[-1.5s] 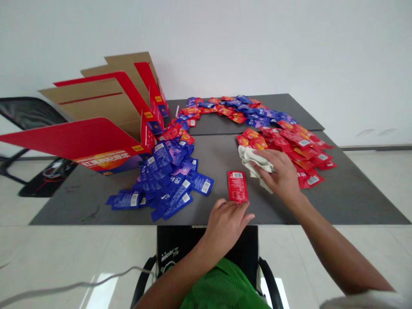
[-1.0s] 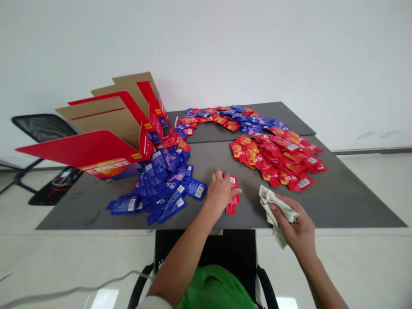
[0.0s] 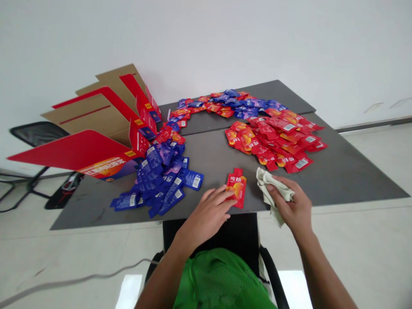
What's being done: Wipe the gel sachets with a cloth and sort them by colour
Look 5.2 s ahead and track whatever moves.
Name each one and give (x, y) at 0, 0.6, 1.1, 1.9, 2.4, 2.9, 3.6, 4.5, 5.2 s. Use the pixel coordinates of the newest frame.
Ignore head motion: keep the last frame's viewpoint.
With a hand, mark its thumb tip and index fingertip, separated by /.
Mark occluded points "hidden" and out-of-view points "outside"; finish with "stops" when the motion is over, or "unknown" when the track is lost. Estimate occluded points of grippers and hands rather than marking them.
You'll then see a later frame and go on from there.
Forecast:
white cloth: (272, 191) (234, 184) (226, 197) (233, 178) (229, 198) (261, 173) (284, 198) stops
red gel sachet: (236, 188) (228, 187) (228, 187) (228, 187) (228, 187) (228, 187) (238, 186) (184, 181) (245, 131)
left hand: (228, 214)/(240, 203) (233, 220)/(241, 213) (234, 217)/(240, 216) (233, 216)/(241, 214) (233, 215)/(240, 214) (240, 202)/(240, 199) (244, 187)/(237, 175) (176, 174)/(177, 186) (240, 123)/(241, 133)
right hand: (270, 188)/(273, 179) (239, 190)/(229, 181) (236, 204)/(223, 196) (236, 186)/(228, 177) (239, 205)/(227, 195) (261, 173)/(261, 160) (281, 195)/(286, 185) (281, 197)/(285, 186) (281, 199)/(280, 189)

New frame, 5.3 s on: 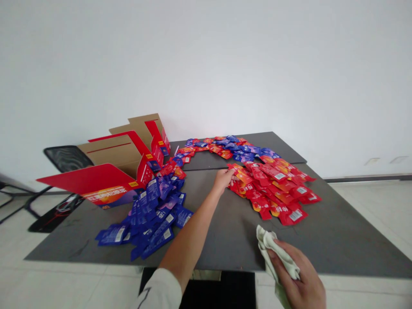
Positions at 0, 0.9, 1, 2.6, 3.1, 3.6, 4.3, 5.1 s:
white cloth: (274, 257) (275, 257) (275, 256) hidden hidden hidden (275, 252) (216, 234)
red gel sachet: (239, 175) (240, 182) stops
red gel sachet: hidden hidden hidden (226, 155) (222, 153) (235, 182) (220, 234) (219, 235)
left hand: (238, 167)/(238, 176) (235, 176)/(234, 183) (235, 177)/(234, 183) (232, 158)/(230, 153) (230, 153)/(231, 152) (228, 168)/(232, 174) (218, 242)/(212, 211) (212, 284)/(222, 271)

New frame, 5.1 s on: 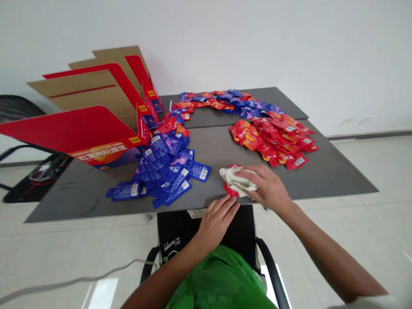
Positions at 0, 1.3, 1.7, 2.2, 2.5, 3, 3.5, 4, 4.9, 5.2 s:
white cloth: (238, 179) (239, 170) (238, 160) (275, 180) (281, 183) (279, 182) (275, 183) stops
red gel sachet: (234, 183) (234, 183) (234, 183) (236, 178) (237, 177) (234, 170) (255, 158) (251, 132) (250, 136) (250, 136)
left hand: (232, 215)/(240, 206) (234, 210)/(240, 204) (233, 209)/(239, 204) (252, 199)/(243, 182) (250, 190)/(237, 176) (236, 178)/(232, 183) (253, 153)/(254, 168) (261, 128)/(261, 137) (256, 135)/(250, 148) (255, 137)/(249, 145)
right hand: (243, 185)/(237, 174) (243, 176)/(235, 164) (240, 165)/(235, 156) (273, 178)/(276, 170) (279, 177)/(283, 171) (277, 178)/(280, 171) (275, 180)/(276, 172) stops

